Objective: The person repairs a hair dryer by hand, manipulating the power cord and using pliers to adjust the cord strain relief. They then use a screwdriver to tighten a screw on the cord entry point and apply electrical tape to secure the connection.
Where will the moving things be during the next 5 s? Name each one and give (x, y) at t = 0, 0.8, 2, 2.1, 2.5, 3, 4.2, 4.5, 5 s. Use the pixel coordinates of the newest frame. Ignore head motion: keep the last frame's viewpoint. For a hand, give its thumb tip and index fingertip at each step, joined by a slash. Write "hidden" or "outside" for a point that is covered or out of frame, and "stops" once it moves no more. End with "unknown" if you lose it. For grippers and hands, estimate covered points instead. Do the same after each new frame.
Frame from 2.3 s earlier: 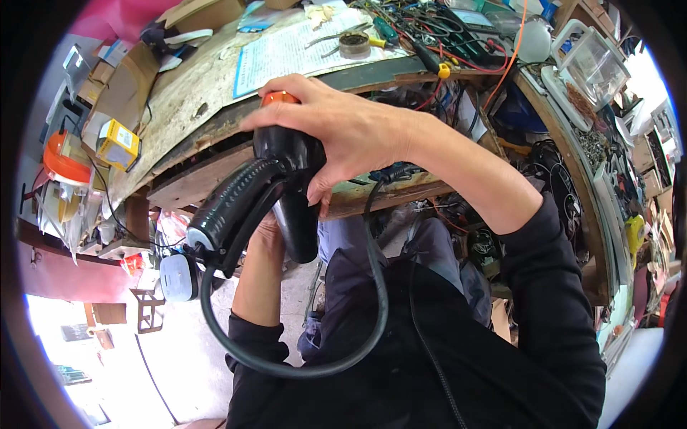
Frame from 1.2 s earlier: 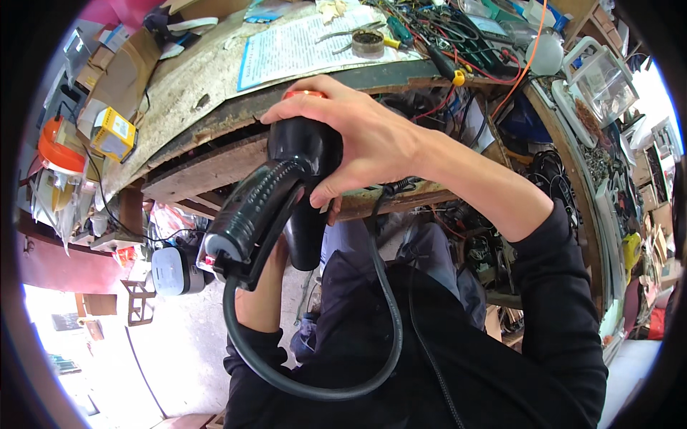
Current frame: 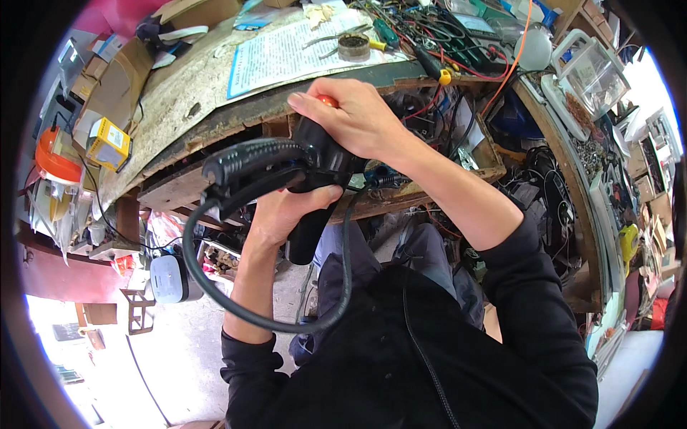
black and orange hair dryer: (311, 166) (301, 178) (258, 152) (259, 150) (252, 131) (259, 74) (220, 85) (226, 75) (225, 79)
black power cord with strain relief: (284, 327) (288, 374) (395, 268) (397, 268) (403, 261) (399, 187) (328, 193) (314, 182) (315, 196)
left hand: (334, 196)/(324, 178) (341, 191)/(318, 158) (269, 175)/(207, 121) (271, 173)/(209, 118) (262, 150)/(202, 100) (254, 97)/(217, 51) (209, 102)/(201, 62) (208, 91)/(204, 56) (212, 112)/(207, 78)
right hand: (289, 109)/(310, 112) (290, 119)/(298, 125) (338, 211)/(376, 174) (348, 199)/(378, 174) (326, 177)/(365, 152) (325, 89)/(308, 116) (392, 142)/(384, 129) (387, 162)/(377, 154) (379, 155)/(391, 166)

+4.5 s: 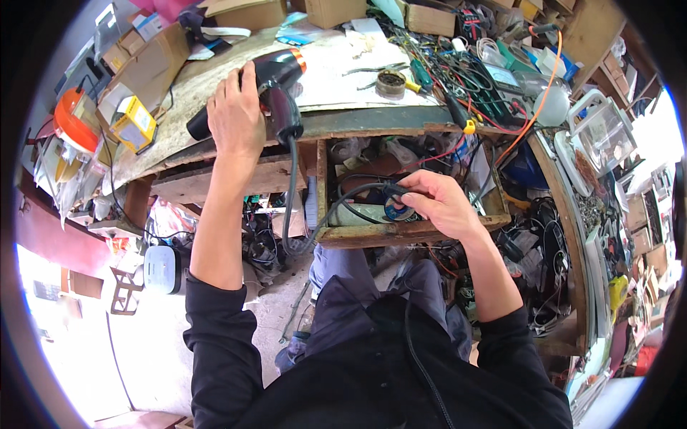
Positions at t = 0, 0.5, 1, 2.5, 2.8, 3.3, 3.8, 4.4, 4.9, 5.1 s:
black power cord with strain relief: (335, 206) (333, 219) (295, 254) (332, 194) (346, 188) (351, 173) (341, 151) (331, 138) stops
left hand: (246, 97)/(248, 62) (247, 119)/(249, 84) (385, 213)/(385, 186) (320, 205)/(322, 179) (276, 132)/(284, 137) (303, 119)/(304, 127) (310, 114)/(313, 119) stops
right hand: (405, 198)/(397, 189) (399, 190)/(408, 202) (411, 205)/(419, 208) (333, 205)/(327, 168) (360, 202)/(359, 180) (357, 184)/(358, 161) (334, 153)/(344, 146) (327, 141)/(338, 136) stops

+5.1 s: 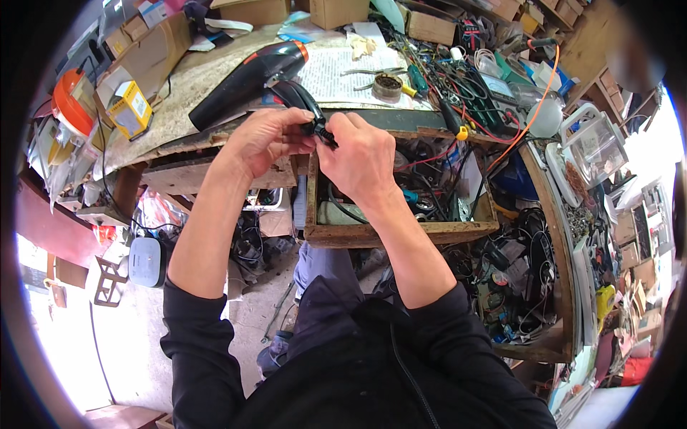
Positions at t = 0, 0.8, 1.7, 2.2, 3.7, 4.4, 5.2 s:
black power cord with strain relief: (326, 137) (323, 139) (323, 142) (325, 140) (341, 167) (348, 170) (334, 174)
right hand: (323, 138)/(336, 138) (325, 137)/(335, 136) (323, 139)/(330, 136) (319, 139)/(328, 134) (326, 120)/(323, 127) (329, 116)/(329, 124) (330, 119)/(320, 126)

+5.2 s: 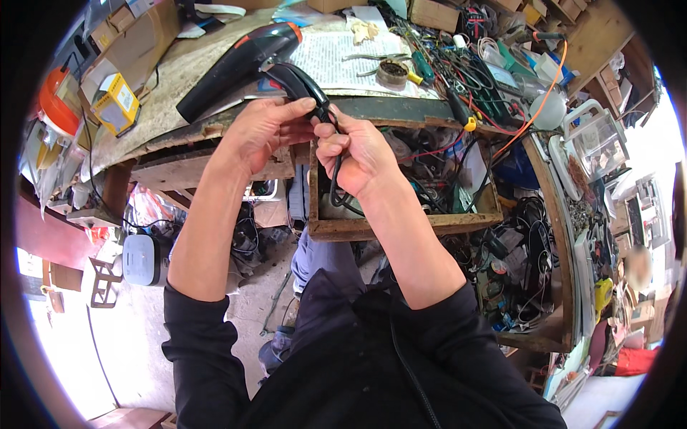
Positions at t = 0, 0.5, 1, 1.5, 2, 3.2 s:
black power cord with strain relief: (337, 166) (323, 111) (326, 129) (326, 110) (325, 108) (346, 162)
right hand: (332, 107)/(322, 115) (321, 111)/(329, 117) (321, 106)/(321, 129) (321, 115)/(338, 123) (324, 115)/(338, 117) (319, 98)/(323, 117)

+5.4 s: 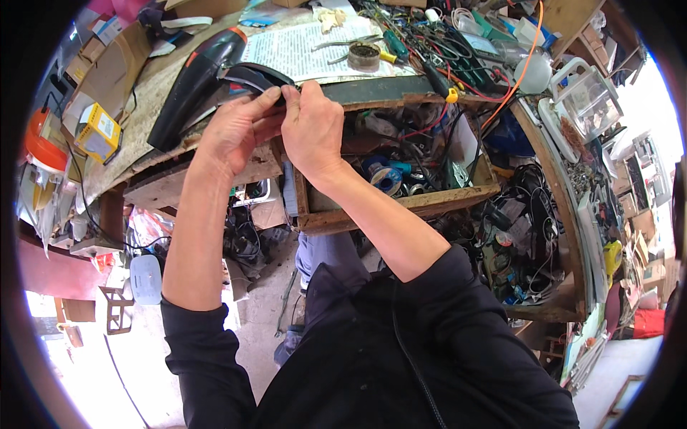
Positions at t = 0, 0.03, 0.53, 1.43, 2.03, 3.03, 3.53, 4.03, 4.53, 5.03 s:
black and orange hair dryer: (209, 78) (209, 79) (209, 77) (205, 78) (206, 79) (162, 81) (144, 96) (132, 97) (128, 108) (121, 129)
black power cord with strain relief: (294, 94) (294, 95) (298, 152) (285, 93) (288, 104) (247, 168) (235, 178) (246, 182) (251, 175) (248, 181)
left hand: (274, 88)/(282, 93) (274, 87)/(282, 93) (274, 84)/(281, 91) (265, 83)/(276, 92) (263, 94)/(270, 97) (208, 87)/(224, 80) (171, 118)/(204, 80) (173, 121)/(204, 75) (192, 126)/(206, 90) (182, 155)/(191, 89)
right hand: (288, 86)/(299, 102) (288, 86)/(300, 102) (294, 78)/(291, 93) (280, 97)/(298, 102) (280, 105)/(293, 116) (231, 170)/(243, 173) (214, 194)/(235, 208) (234, 192)/(256, 182) (239, 200)/(254, 192) (230, 202)/(250, 202)

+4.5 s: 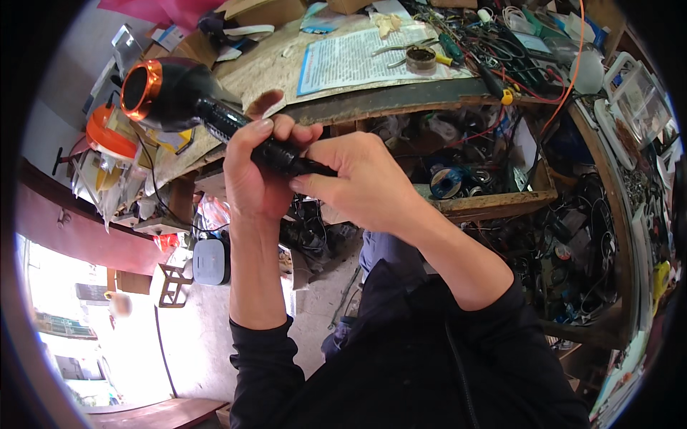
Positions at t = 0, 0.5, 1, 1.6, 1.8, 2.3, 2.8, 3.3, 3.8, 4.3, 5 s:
black and orange hair dryer: (202, 107) (196, 124) (194, 129) (197, 143) (205, 141) (210, 123) (209, 124) (235, 108) (230, 129) (240, 141) (253, 155)
black power cord with strain relief: (316, 168) (313, 173) (305, 171) (298, 207) (317, 222) (314, 212) (348, 161) (362, 112) (361, 109) (365, 102) (357, 113)
left hand: (262, 123)/(274, 93) (253, 148)/(259, 92) (266, 143)/(265, 99) (223, 193)/(246, 108) (225, 196)/(260, 109) (262, 181)/(289, 109) (286, 102)/(298, 102) (297, 96)/(316, 82) (313, 98)/(319, 89) (319, 103)/(323, 101) (314, 116)/(318, 113)
right hand: (303, 189)/(319, 183) (295, 190)/(314, 192) (314, 190)/(327, 180) (294, 218)/(301, 239) (301, 232)/(308, 239) (316, 233)/(331, 228) (339, 174)/(344, 138) (352, 95)/(372, 115) (355, 102)/(378, 114) (359, 113)/(385, 112) (378, 127)/(363, 105)

